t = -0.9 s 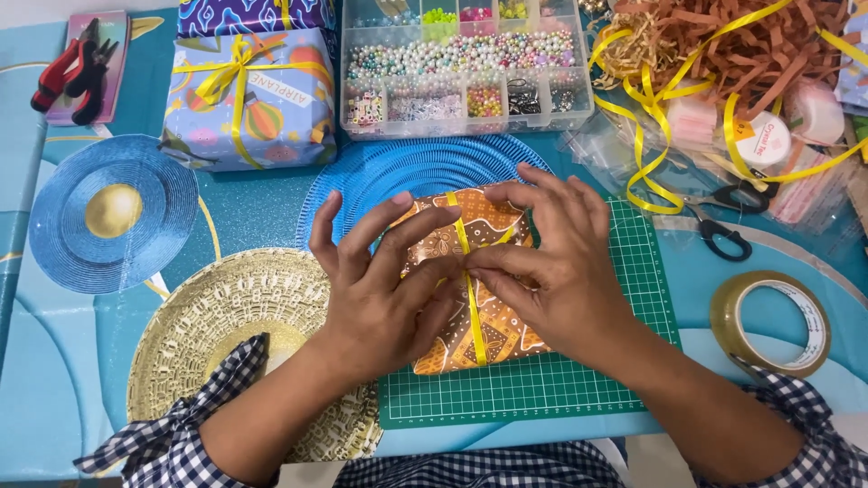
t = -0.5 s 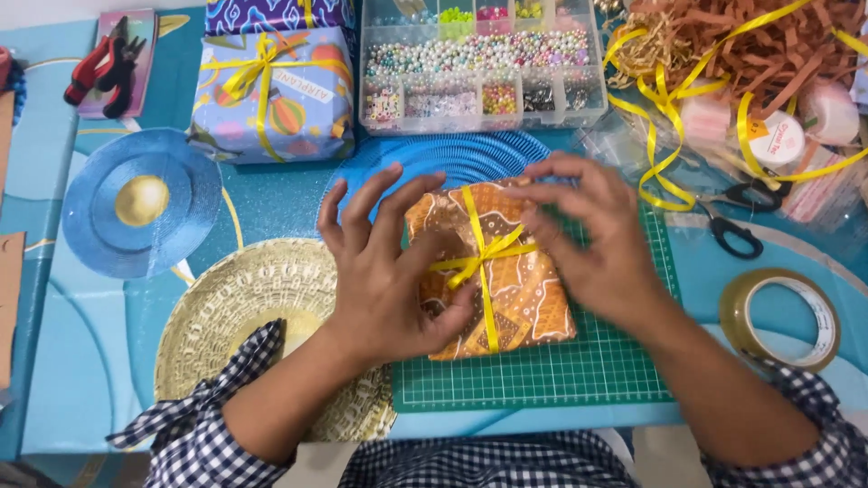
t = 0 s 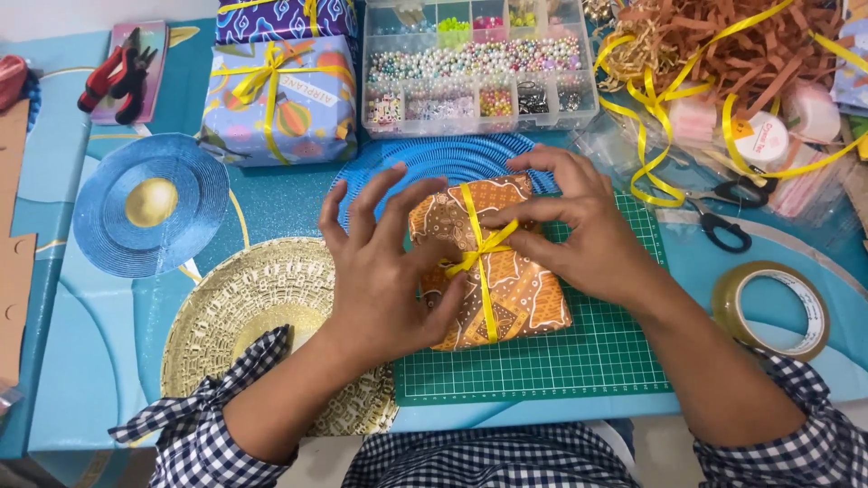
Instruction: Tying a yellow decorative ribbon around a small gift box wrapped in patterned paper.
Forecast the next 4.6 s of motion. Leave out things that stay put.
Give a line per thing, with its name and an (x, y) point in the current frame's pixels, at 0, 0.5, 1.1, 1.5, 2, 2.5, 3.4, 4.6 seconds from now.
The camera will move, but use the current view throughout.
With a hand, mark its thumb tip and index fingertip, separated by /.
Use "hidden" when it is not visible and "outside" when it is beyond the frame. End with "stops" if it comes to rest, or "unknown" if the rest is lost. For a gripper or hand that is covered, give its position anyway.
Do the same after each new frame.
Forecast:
orange patterned gift box: (490, 262) (488, 265) (490, 267) (487, 275) (487, 275) (487, 288) (437, 219) (267, 237)
yellow ribbon tied in a bow: (481, 251) (484, 247) (484, 253) (480, 260) (480, 260) (485, 275) (435, 209) (257, 225)
left hand: (463, 266)/(452, 261) (454, 248)/(465, 238) (436, 254)/(439, 281) (442, 275)/(483, 222) (397, 292)/(379, 242) (423, 306)/(400, 246) (393, 224)/(372, 205) (342, 308)/(180, 286)
right hand: (508, 234)/(489, 226) (512, 228)/(502, 232) (522, 226)/(507, 237) (551, 186)/(526, 162) (566, 237)/(563, 197) (535, 327)/(553, 251) (503, 227)/(505, 207) (355, 293)/(353, 232)

